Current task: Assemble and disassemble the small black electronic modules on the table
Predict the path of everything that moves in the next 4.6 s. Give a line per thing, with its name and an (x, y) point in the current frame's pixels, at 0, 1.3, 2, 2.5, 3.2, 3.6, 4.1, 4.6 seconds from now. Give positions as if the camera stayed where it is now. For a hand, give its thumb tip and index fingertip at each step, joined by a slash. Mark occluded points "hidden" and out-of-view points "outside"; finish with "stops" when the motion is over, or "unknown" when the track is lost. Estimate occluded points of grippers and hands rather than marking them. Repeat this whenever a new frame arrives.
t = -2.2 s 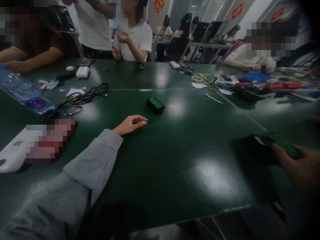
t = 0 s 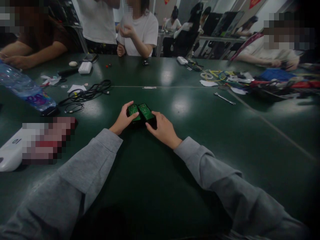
black plastic module case: (134, 117) (133, 117) (133, 117) (133, 117) (133, 117) (133, 117) (134, 133) (132, 143)
green circuit board with display: (133, 111) (132, 112) (133, 112) (133, 113) (133, 113) (133, 112) (135, 128) (132, 137)
left hand: (138, 114)/(134, 102) (138, 114)/(136, 103) (137, 113)/(135, 103) (139, 114)/(136, 103) (139, 115)/(137, 103) (139, 115)/(136, 104) (136, 108)/(137, 107) (139, 109)/(140, 109)
right hand: (148, 123)/(152, 113) (144, 127)/(145, 117) (144, 128)/(145, 120) (144, 128)/(145, 119) (144, 127)/(145, 119) (142, 129)/(143, 114) (144, 125)/(144, 119) (150, 122)/(150, 113)

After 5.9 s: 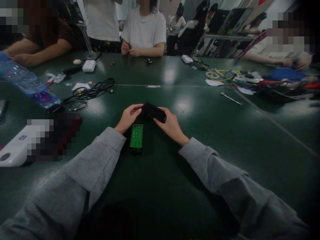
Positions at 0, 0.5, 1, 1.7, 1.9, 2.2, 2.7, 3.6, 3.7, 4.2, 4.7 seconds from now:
black plastic module case: (137, 142) (137, 142) (137, 142) (137, 130) (137, 126) (138, 124) (147, 115) (151, 119) (149, 118) (150, 116) (151, 112)
green circuit board with display: (137, 136) (137, 136) (137, 136) (137, 127) (139, 122) (140, 121) hidden hidden hidden hidden hidden
black plastic module case: (154, 112) (159, 108) (160, 107) (180, 105) stops
left hand: (142, 110)/(143, 105) (141, 109)/(143, 106) (147, 113)/(150, 114) (141, 104)/(146, 119) (135, 100)/(142, 112) (136, 101)/(142, 110) (148, 115)/(147, 106) (146, 111)/(143, 107) (145, 109)/(142, 107) (141, 106)/(140, 108) (140, 109)/(139, 107)
right hand: (157, 119)/(157, 108) (158, 118)/(161, 103) (163, 115)/(162, 104) (137, 149)/(129, 141) (137, 144)/(133, 135) (146, 136)/(137, 133) (159, 117)/(152, 117) (162, 111)/(158, 111) (155, 117)/(156, 112) (151, 123)/(154, 114) (154, 118)/(158, 107)

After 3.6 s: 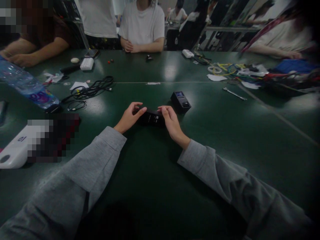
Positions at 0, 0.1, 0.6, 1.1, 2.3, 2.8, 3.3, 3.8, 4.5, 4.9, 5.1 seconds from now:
black plastic module case: (151, 117) (149, 117) (150, 115) (151, 110) (143, 95) (128, 101) (129, 103) (128, 100) stops
black plastic module case: (181, 102) (181, 102) (181, 102) (181, 102) (181, 102) (181, 102) (181, 102) (177, 101) (181, 89) (162, 102) (159, 102)
left hand: (146, 109)/(143, 105) (145, 108)/(142, 106) (140, 104)/(139, 107) (139, 107)/(139, 105) (147, 113)/(144, 95) (134, 113)/(129, 99) (135, 114)/(133, 99) (142, 119)/(149, 109) stops
right hand: (161, 109)/(158, 109) (154, 115)/(156, 110) (151, 121)/(154, 112) (154, 117)/(158, 105) (154, 117)/(153, 104) (147, 124)/(142, 110) (149, 121)/(147, 108) (176, 104)/(179, 94) (176, 102)/(182, 86) (159, 108)/(164, 97) (160, 108)/(161, 98)

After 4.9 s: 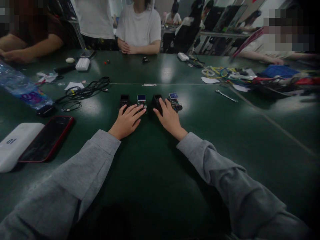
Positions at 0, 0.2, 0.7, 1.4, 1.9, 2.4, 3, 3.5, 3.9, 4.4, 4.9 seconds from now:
left hand: (139, 120)/(147, 110) (138, 120)/(146, 110) (138, 120)/(146, 110) (137, 119)/(146, 110) (137, 119)/(145, 111) (138, 119)/(144, 110) (138, 116)/(140, 112) (137, 116)/(141, 109) stops
right hand: (155, 109)/(160, 98) (156, 109)/(157, 99) (155, 114)/(153, 101) (155, 114)/(153, 102) (155, 114)/(153, 102) (155, 114)/(153, 102) (155, 114)/(153, 102) (155, 114)/(153, 102) (154, 114)/(153, 102) (171, 102)/(177, 93) (171, 106)/(173, 96)

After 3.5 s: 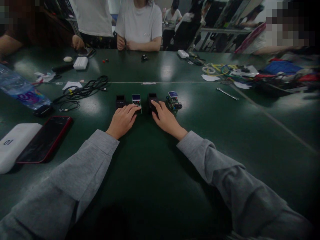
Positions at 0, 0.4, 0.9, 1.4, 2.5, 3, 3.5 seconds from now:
right hand: (154, 113)/(152, 101) (153, 113)/(152, 101) (170, 101)/(176, 91) (170, 105)/(173, 94) (182, 98)/(179, 97) (177, 108)/(172, 100) (186, 95)/(185, 89)

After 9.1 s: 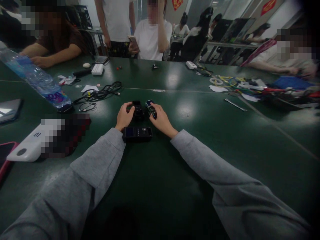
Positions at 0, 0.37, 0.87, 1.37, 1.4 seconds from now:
green circuit board with display: (151, 109) (161, 121) (219, 140) outside outside
right hand: (151, 115)/(150, 102) (161, 128)/(159, 114) unknown

